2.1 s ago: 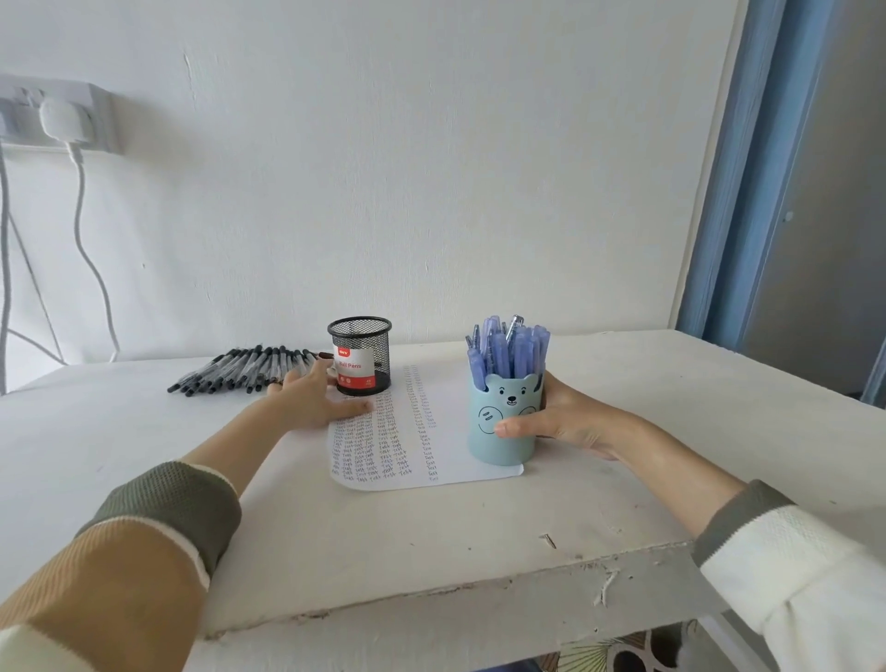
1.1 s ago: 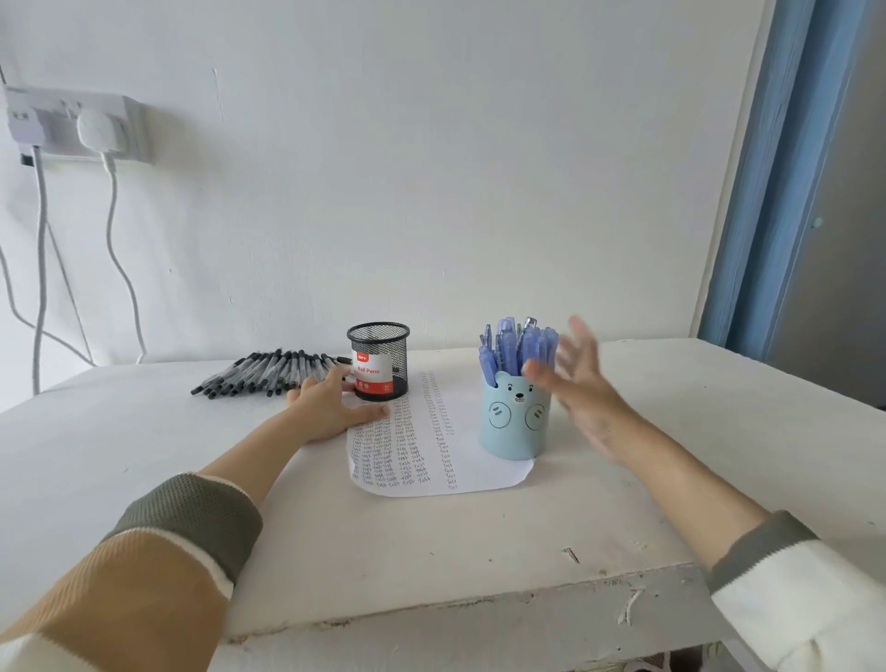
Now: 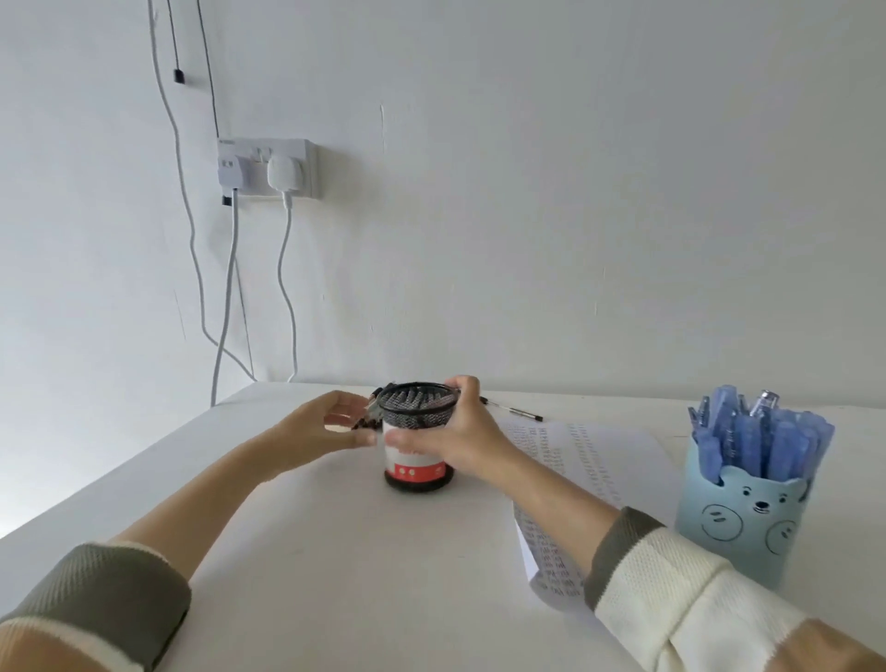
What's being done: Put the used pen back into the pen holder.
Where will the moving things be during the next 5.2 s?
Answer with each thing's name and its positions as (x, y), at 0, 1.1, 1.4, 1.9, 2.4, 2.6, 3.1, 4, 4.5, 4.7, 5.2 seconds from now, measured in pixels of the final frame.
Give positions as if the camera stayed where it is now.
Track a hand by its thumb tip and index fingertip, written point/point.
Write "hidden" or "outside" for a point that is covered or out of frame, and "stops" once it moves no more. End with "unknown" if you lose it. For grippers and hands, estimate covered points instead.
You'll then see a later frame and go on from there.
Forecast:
black mesh pen holder with red and white label: (418, 438) (379, 439) (378, 439) (378, 437) (356, 430) (354, 430) (320, 408) (311, 405) (318, 414) (327, 421) (329, 422)
bunch of black ballpoint pens: hidden (463, 417) (464, 410) (461, 372) (384, 351) (356, 373) (317, 362) (317, 362) (317, 362) hidden hidden
bunch of black ballpoint pens: (422, 412) (422, 412) (422, 412) (422, 412) (422, 412) (422, 412) (422, 412) (434, 404) (365, 305) (345, 328) (344, 341)
left hand: (380, 440)/(368, 411) (370, 463)/(380, 417) (371, 465)/(380, 419) (374, 461)/(378, 415) (360, 451)/(358, 406) (360, 449)/(356, 404) (336, 425)/(324, 389) (327, 419)/(305, 391) (331, 431)/(314, 400) (339, 440)/(328, 405) (338, 440)/(328, 401)
right hand: (389, 437)/(444, 387) (430, 410)/(462, 409) (457, 411)/(461, 414) (447, 377)/(451, 392) (408, 362)/(395, 366) (377, 357)/(340, 361) (409, 366)/(439, 351) (435, 412)/(444, 412) (367, 322)/(357, 310) (350, 330)/(347, 337) (359, 327)/(348, 332)

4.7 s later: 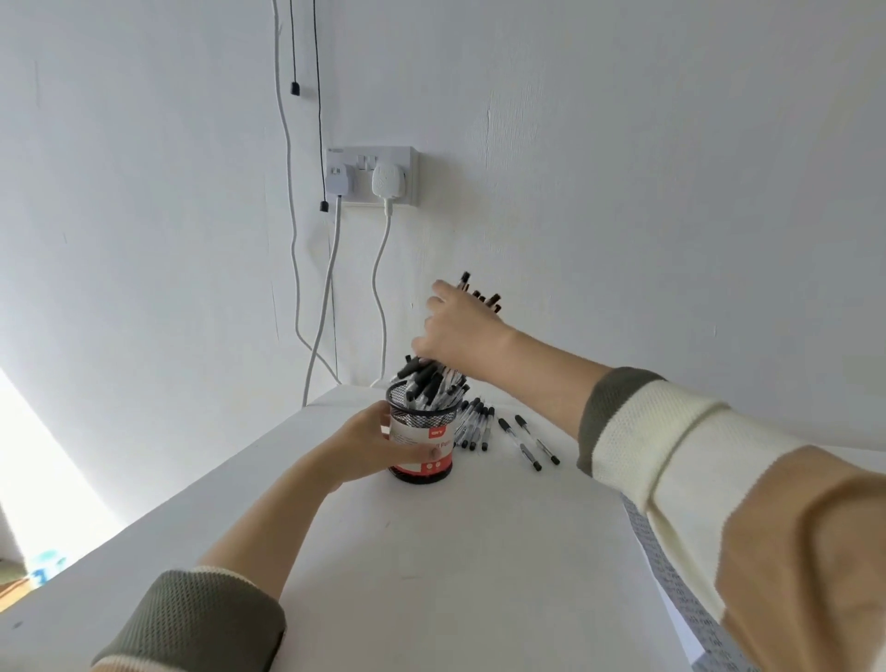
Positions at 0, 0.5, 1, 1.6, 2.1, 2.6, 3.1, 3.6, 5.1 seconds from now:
black mesh pen holder with red and white label: (422, 434) (422, 434) (422, 436) (422, 437) (403, 435) (396, 435) (396, 434) (436, 463) (490, 481)
bunch of black ballpoint pens: (450, 339) (445, 352) (431, 366) (425, 369) hidden hidden hidden hidden hidden
bunch of black ballpoint pens: (473, 424) (473, 424) (473, 424) (473, 424) (473, 424) (462, 429) (464, 424) (503, 422) (635, 328)
left hand: (439, 456)/(423, 417) (437, 456)/(423, 413) (439, 455)/(426, 413) (449, 456)/(427, 402) (427, 452)/(422, 407) (419, 451)/(415, 402) (418, 451)/(411, 400) (441, 487)/(456, 432) (521, 393)/(486, 340)
right hand: (453, 341)/(448, 348) (460, 339)/(447, 343) (467, 320)/(444, 331) (475, 307)/(394, 287) (472, 404)/(508, 399) (511, 421)/(431, 398) (472, 436)/(466, 425) (501, 424)/(501, 418) (562, 305)/(575, 312)

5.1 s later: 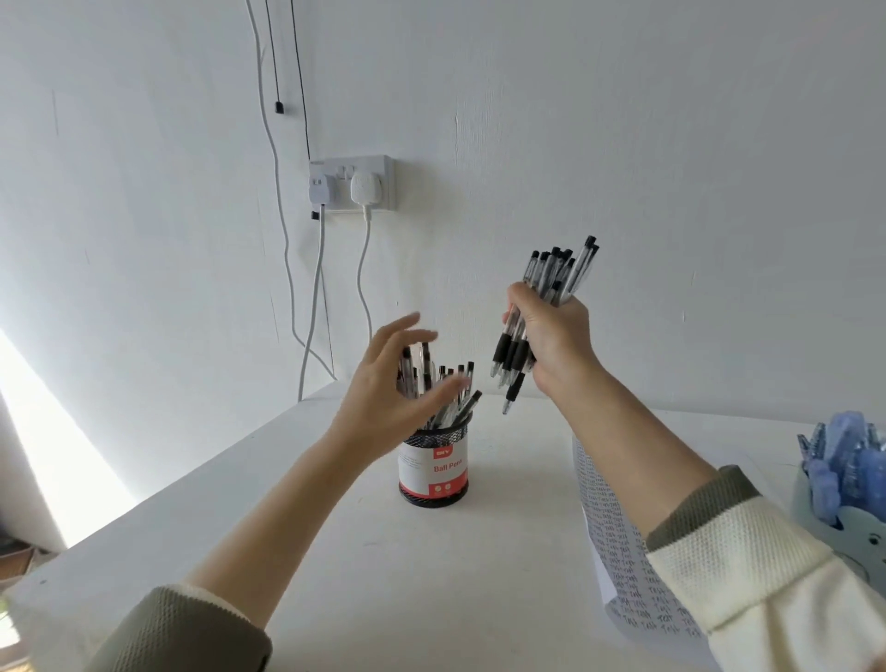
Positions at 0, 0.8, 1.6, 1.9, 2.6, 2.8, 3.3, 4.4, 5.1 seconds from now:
black mesh pen holder with red and white label: (433, 461) (433, 461) (433, 461) (433, 461) (433, 461) (433, 461) (446, 448) (487, 435) (560, 432)
bunch of black ballpoint pens: (544, 316) (503, 314) (466, 338) (455, 346) (447, 368) (447, 372) hidden hidden hidden
left hand: (463, 378)/(438, 333) (445, 372)/(436, 350) (469, 405)/(426, 333) (459, 423)/(410, 320) (475, 408)/(428, 321) (474, 364)/(438, 295) (472, 381)/(400, 295) (530, 328)/(534, 314) (579, 336)/(585, 288)
right hand: (509, 298)/(517, 303) (472, 293)/(481, 297) (438, 321)/(447, 325) (422, 340)/(431, 348) (441, 309)/(424, 324) (458, 321)/(467, 280) (416, 457)/(445, 401) (447, 442)/(483, 384) (516, 422)/(554, 371)

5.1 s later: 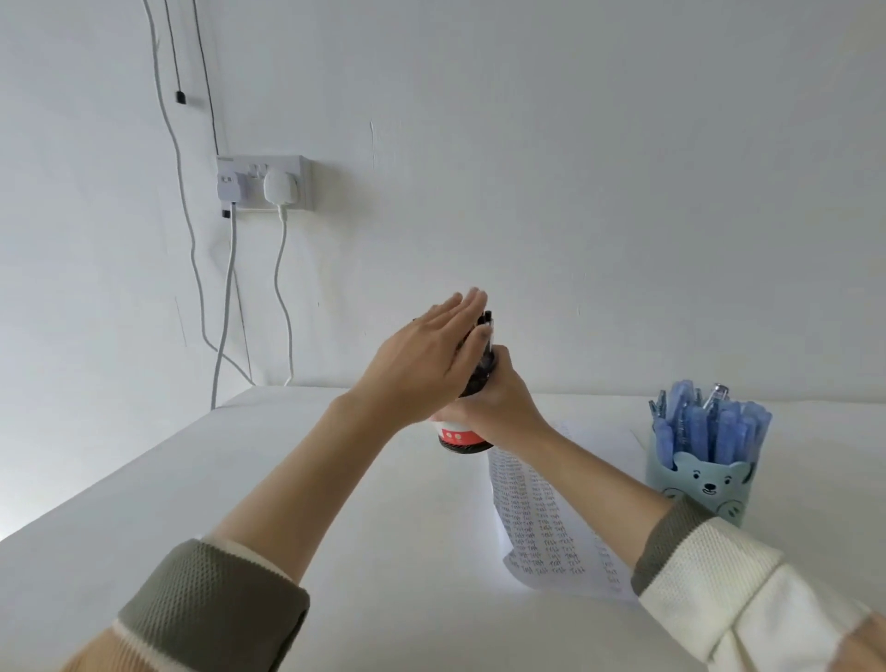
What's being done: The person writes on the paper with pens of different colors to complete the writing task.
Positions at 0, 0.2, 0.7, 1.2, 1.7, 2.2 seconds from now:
light blue bear pen holder with blue pens: (699, 490) (699, 490) (699, 490) (699, 490) (642, 488) (629, 481)
black mesh pen holder with red and white label: (465, 413) (514, 389) (524, 501) (522, 502) (527, 494) (526, 490)
left hand: (480, 327)/(485, 286) (444, 362)/(446, 347) (486, 570)/(486, 477) (532, 543)/(525, 468) (553, 546)/(500, 461) (543, 547)/(501, 473)
right hand: (431, 410)/(465, 362) (467, 380)/(512, 344) (491, 495)/(519, 432) (695, 485)/(783, 433) (629, 532)/(664, 466) (631, 546)/(654, 486)

